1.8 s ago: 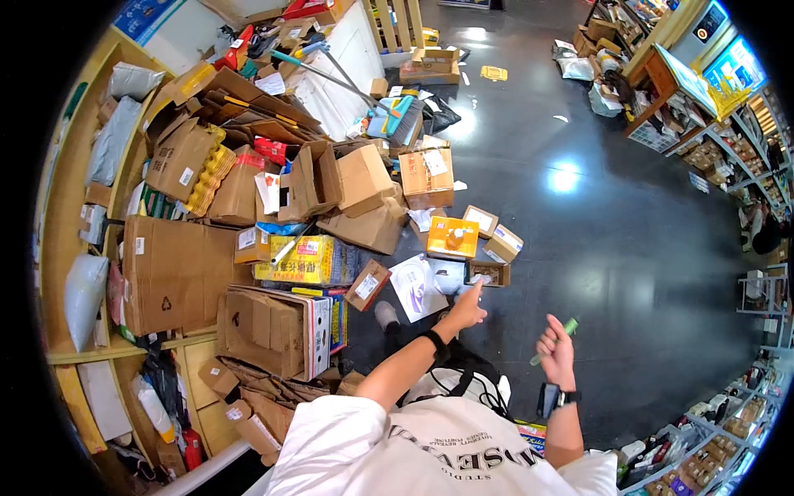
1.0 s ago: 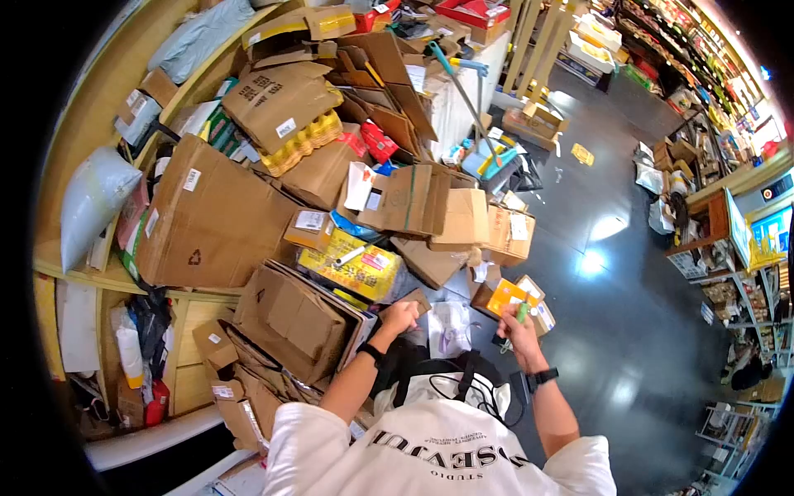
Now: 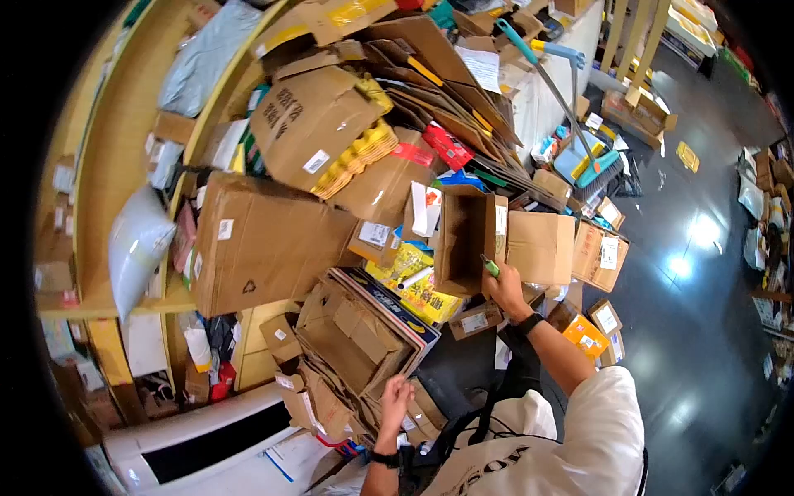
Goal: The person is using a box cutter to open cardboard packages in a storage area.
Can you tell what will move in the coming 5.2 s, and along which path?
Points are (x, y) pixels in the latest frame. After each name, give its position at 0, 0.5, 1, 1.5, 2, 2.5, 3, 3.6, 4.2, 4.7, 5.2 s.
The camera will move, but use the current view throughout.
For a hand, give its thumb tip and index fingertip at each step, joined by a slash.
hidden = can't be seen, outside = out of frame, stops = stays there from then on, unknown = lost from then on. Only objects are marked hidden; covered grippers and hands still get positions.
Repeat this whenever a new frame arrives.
green box cutter: (491, 267) (450, 431) outside outside outside outside outside outside outside outside outside
Purcotton cardboard box with green print: (470, 241) (395, 419) (371, 486) outside outside outside outside outside outside outside outside
left hand: (405, 381)/(405, 375) (365, 457)/(385, 437) outside outside outside outside outside outside outside outside outside
right hand: (492, 272)/(493, 267) (430, 438)/(427, 431) outside outside outside outside outside outside outside outside outside

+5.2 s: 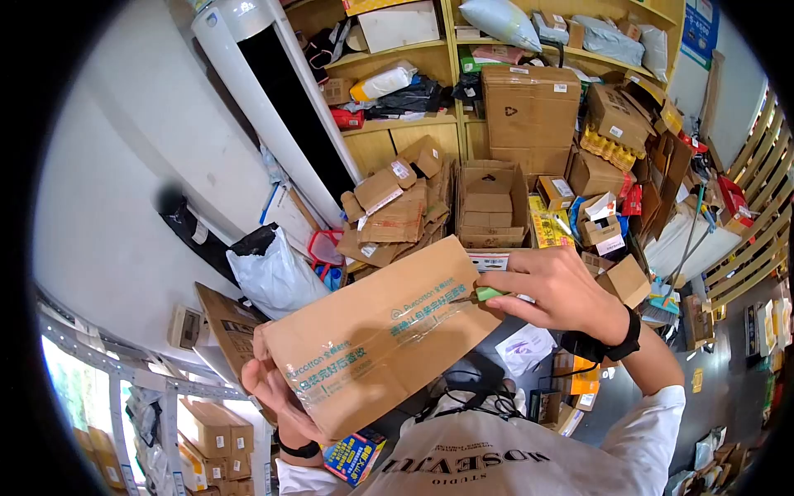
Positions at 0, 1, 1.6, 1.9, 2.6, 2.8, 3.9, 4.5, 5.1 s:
green box cutter: (488, 295) (562, 248) (543, 233) (549, 237) (551, 241) (543, 242) (532, 296) (522, 313) (491, 310)
Purcotton cardboard box with green print: (378, 335) (384, 319) (452, 296) (459, 294) (441, 280) (424, 286) (466, 294) (456, 321) (443, 319)
left hand: (328, 408)/(249, 341) (227, 379)/(228, 344) (416, 402)/(337, 326) (409, 389)/(347, 317) (387, 348)/(337, 264) (341, 337)/(314, 262) (378, 349)/(355, 265) (433, 371)/(411, 282) (433, 363)/(416, 279)
right hand: (498, 296)/(491, 278) (557, 252)/(563, 250) (521, 260)/(513, 228) (524, 271)/(524, 233) (530, 262)/(529, 233) (543, 247)/(527, 235) (525, 346)/(532, 267) (523, 332)/(523, 308) (504, 318)/(497, 305)

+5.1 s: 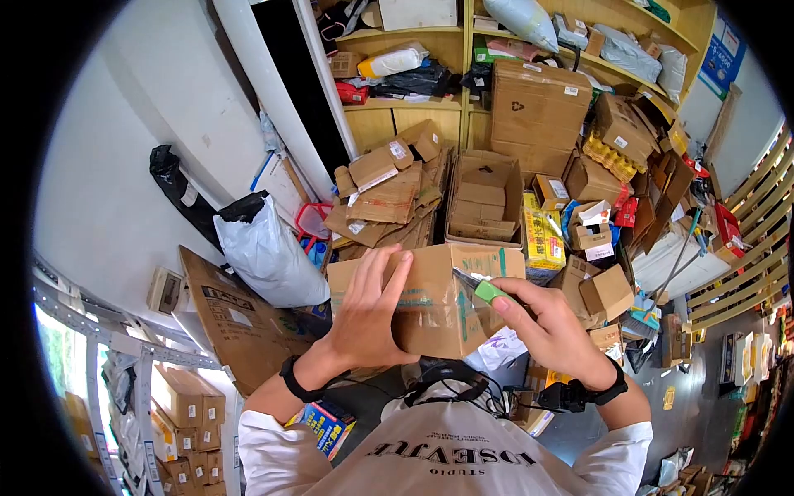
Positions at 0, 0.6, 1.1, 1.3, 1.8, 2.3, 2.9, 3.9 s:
green box cutter: (486, 291) (487, 282) (488, 279) (485, 270) (475, 283) (520, 290) (547, 306) (524, 308)
Purcotton cardboard box with green print: (432, 298) (427, 285) (426, 282) (419, 278) (396, 278) (412, 272) (443, 286) (425, 316)
left hand: (416, 343)/(409, 252) (415, 331)/(415, 243) (413, 332)/(420, 235) (411, 329)/(422, 236) (403, 320)/(429, 238) (395, 320)/(416, 231) (407, 339)/(432, 235) (411, 357)/(441, 267)
right hand: (500, 302)/(493, 287) (502, 293)/(493, 277) (506, 289)/(498, 277) (501, 280)/(496, 269) (487, 286)/(480, 279) (517, 299)/(507, 281) (532, 321)/(516, 307) (540, 313)/(507, 304)

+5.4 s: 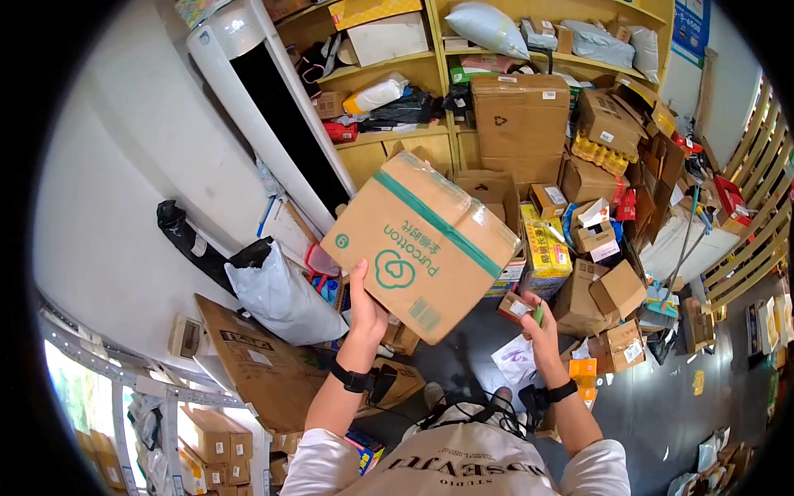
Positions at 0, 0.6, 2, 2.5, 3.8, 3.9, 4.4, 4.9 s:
green box cutter: (537, 315) hidden (546, 282) (518, 285) (513, 324) (513, 325) (548, 299) (537, 312)
Purcotton cardboard box with green print: (422, 246) (452, 266) (441, 263) (449, 285) (429, 316) (432, 319) (442, 291) (445, 292)
left hand: (364, 256)/(375, 244) (402, 292)/(410, 275) (427, 307)/(420, 230) (426, 337)/(425, 251) (422, 356)/(449, 284) (423, 359)/(453, 288) (412, 347)/(416, 252) (413, 346)/(420, 249)
right hand: (519, 314)/(527, 295) (521, 309)/(523, 279) (542, 285)/(537, 282) (534, 293)/(524, 279) (524, 323)/(509, 315) (526, 325)/(512, 322) (548, 301)/(538, 290) (540, 319)/(526, 309)

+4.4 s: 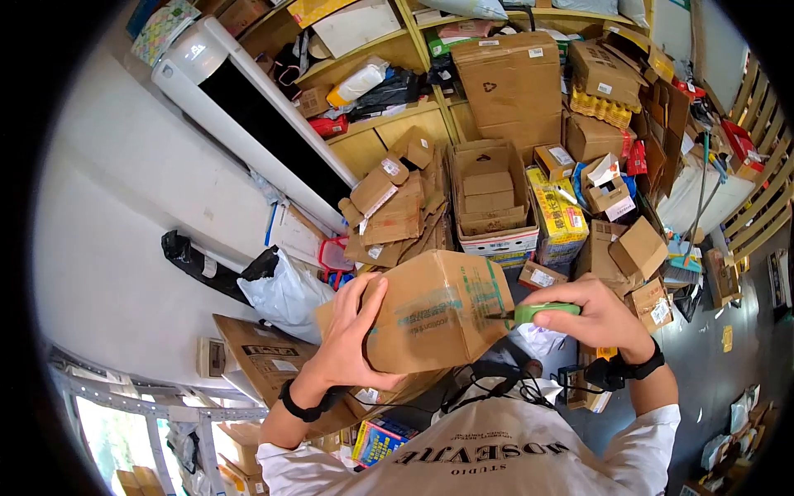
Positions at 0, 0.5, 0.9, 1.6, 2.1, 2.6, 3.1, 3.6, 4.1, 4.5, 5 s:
green box cutter: (540, 311) (526, 332) (524, 337) (487, 313) (497, 320) (476, 304) (486, 307) (472, 246) (415, 359) (408, 364) (395, 397)
Purcotton cardboard box with green print: (424, 312) (426, 314) (423, 326) (403, 306) (411, 325) (411, 312) (409, 332) (386, 340) (377, 346) (298, 376) (311, 435)
left hand: (404, 370)/(387, 278) (403, 370)/(389, 275) (404, 379)/(404, 286) (408, 361)/(379, 279) (411, 371)/(403, 291) (416, 361)/(384, 283) (410, 377)/(385, 299) (394, 380)/(354, 311) (379, 395)/(330, 334) (306, 403)/(262, 373) (317, 458)/(278, 449)
right hand: (539, 315)/(529, 301) (528, 342)/(513, 328) (520, 347)/(515, 333) (485, 320)/(486, 297) (502, 306)/(498, 305) (482, 300)/(479, 288) (491, 291)/(493, 297) (494, 233)/(488, 232) (425, 352)/(419, 340) (428, 368)/(423, 355) (400, 394)/(393, 389)

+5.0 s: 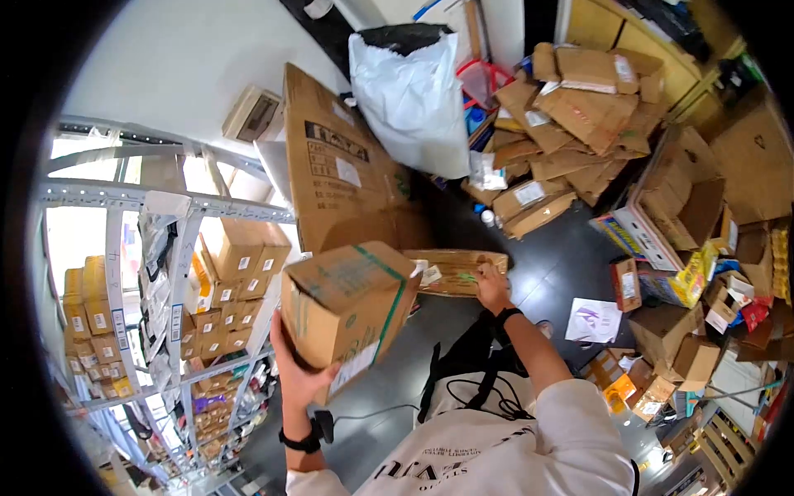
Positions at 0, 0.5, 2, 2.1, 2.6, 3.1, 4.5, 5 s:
green box cutter: (470, 278) (466, 270) (486, 267) stops
Purcotton cardboard box with green print: (347, 310) (355, 315) (643, 480) (640, 477) (625, 485) (640, 490) outside (600, 420)
left hand: (340, 362)/(275, 308) (345, 365)/(292, 314) (668, 463)/(677, 441) (662, 457)/(667, 443) (641, 493)/(648, 473) (661, 484)/(680, 463) outside (607, 434)/(628, 430)
right hand: (478, 278)/(474, 266) (473, 274)/(473, 258) outside/(649, 478) outside/(645, 477) outside/(632, 482) outside/(629, 489) (661, 475)/(672, 466) (615, 421)/(649, 411)

